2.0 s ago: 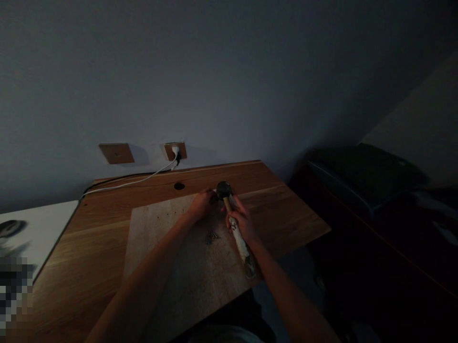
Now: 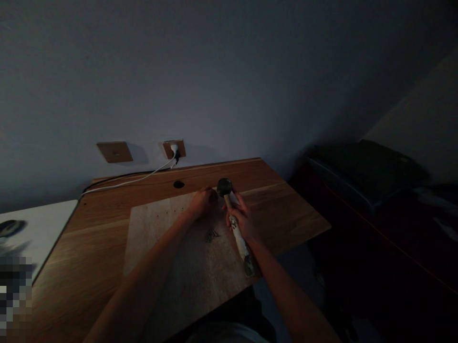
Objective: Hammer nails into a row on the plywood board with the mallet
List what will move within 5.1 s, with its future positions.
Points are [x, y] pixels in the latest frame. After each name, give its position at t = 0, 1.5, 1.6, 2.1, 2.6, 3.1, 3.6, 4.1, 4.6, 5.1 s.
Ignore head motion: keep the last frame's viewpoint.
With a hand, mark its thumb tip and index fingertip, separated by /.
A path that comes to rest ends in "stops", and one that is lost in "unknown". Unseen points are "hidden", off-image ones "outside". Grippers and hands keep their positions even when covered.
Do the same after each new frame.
left hand: [214, 201]/[216, 198] [213, 201]/[217, 197] [213, 201]/[217, 198] [214, 200]/[216, 198] [215, 202]/[216, 195] [217, 239]/[223, 236] [209, 206]/[212, 206] [205, 200]/[208, 199] stops
right hand: [228, 208]/[231, 188] [226, 208]/[230, 190] [227, 208]/[231, 189] [226, 207]/[230, 190] [231, 201]/[234, 191] stops

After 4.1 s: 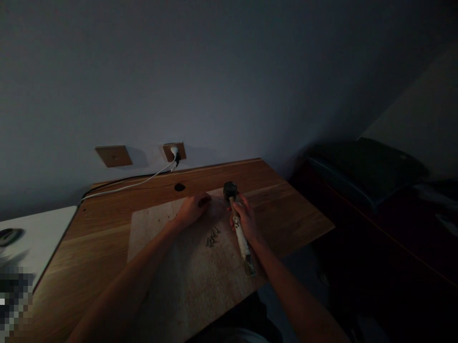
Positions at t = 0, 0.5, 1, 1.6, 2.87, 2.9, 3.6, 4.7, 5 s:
black-headed mallet with wooden handle: [237, 221] [237, 221] [236, 221] [236, 222] [230, 226] [230, 226] [230, 228] [237, 221] [236, 222]
left hand: [207, 203]/[210, 201] [206, 204]/[210, 202] [207, 203]/[211, 202] [207, 202]/[211, 202] [206, 207]/[212, 196] [205, 206]/[211, 195] [204, 205]/[211, 194] [216, 230]/[226, 229] [206, 213]/[211, 213]
right hand: [234, 202]/[236, 193] [233, 203]/[236, 193] [233, 203]/[235, 193] [232, 203]/[235, 193] [224, 213]/[224, 195] [224, 213]/[224, 195] [222, 214]/[223, 197] [233, 207]/[236, 191] [231, 207]/[234, 193]

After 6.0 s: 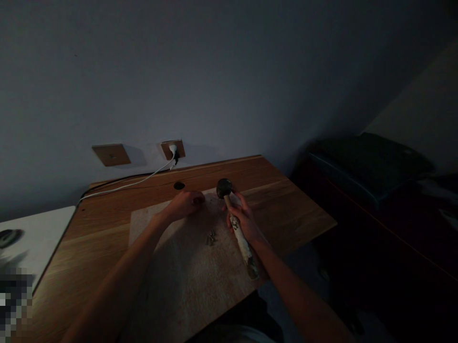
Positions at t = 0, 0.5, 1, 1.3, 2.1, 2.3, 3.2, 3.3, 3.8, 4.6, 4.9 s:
black-headed mallet with wooden handle: [234, 221] [234, 222] [227, 229] [222, 230] [221, 231] [221, 231] [229, 225] stops
left hand: [198, 205]/[203, 204] [199, 206]/[204, 205] [200, 207]/[203, 200] [199, 207]/[203, 197] [198, 207]/[204, 197] [198, 207]/[204, 197] [207, 231]/[207, 231] [204, 229]/[205, 230] [185, 208]/[190, 209] [190, 206]/[192, 205] [190, 206]/[191, 206]
right hand: [229, 207]/[232, 190] [228, 207]/[230, 192] [218, 214]/[216, 197] [214, 216]/[213, 198] [213, 219]/[212, 199] [213, 219]/[212, 199] [226, 210]/[225, 192] [226, 209]/[225, 192] [225, 210]/[224, 194] stops

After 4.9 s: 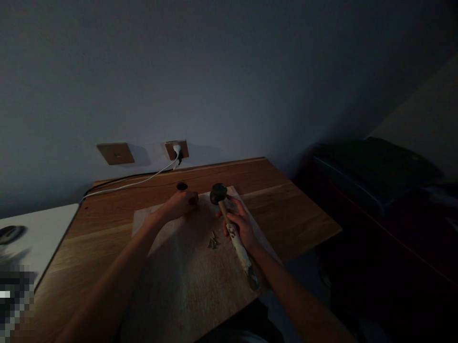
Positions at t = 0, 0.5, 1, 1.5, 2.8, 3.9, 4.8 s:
black-headed mallet with wooden handle: [231, 230] [231, 229] [225, 235] [218, 230] [220, 230] [226, 227] [225, 228]
left hand: [193, 207]/[194, 207] [191, 209]/[194, 209] [191, 210]/[199, 204] [196, 211]/[200, 201] [190, 211]/[194, 204] [210, 238]/[214, 238] [179, 215]/[185, 215]
right hand: [227, 212]/[226, 198] [227, 213]/[225, 198] [218, 220]/[213, 205] [211, 215]/[212, 197] [215, 214]/[213, 202] [224, 209]/[219, 200] [223, 210]/[221, 199]

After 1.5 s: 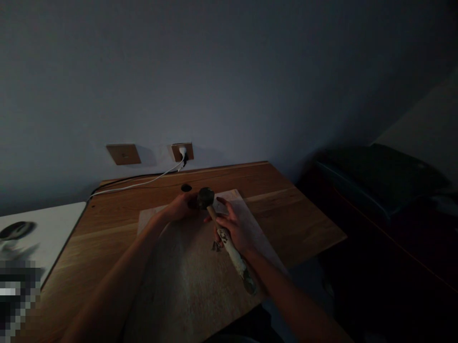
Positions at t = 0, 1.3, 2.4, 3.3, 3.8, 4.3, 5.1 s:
left hand: [200, 212]/[205, 203] [194, 213]/[199, 206] [214, 241]/[218, 240] [183, 216]/[189, 216] [186, 211]/[190, 212] unknown
right hand: [217, 217]/[217, 200] [220, 217]/[218, 204] [229, 211]/[224, 203] [228, 212]/[226, 201] [228, 212]/[225, 201] [228, 213]/[224, 201] [210, 226]/[207, 205]

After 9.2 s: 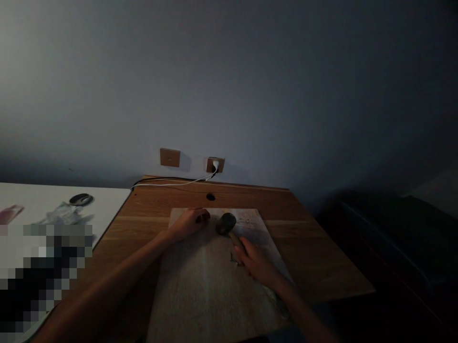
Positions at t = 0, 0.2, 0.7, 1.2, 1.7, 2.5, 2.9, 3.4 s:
black-headed mallet with wooden handle: [248, 257] [248, 258] [249, 258] [246, 249] [242, 240] [256, 258] [255, 257] [311, 245]
left hand: [203, 222]/[209, 220] [203, 223]/[210, 220] [203, 222]/[210, 220] [204, 222]/[213, 217] [204, 222]/[213, 208] [229, 260]/[235, 257] [224, 252]/[228, 253] [194, 215]/[198, 213]

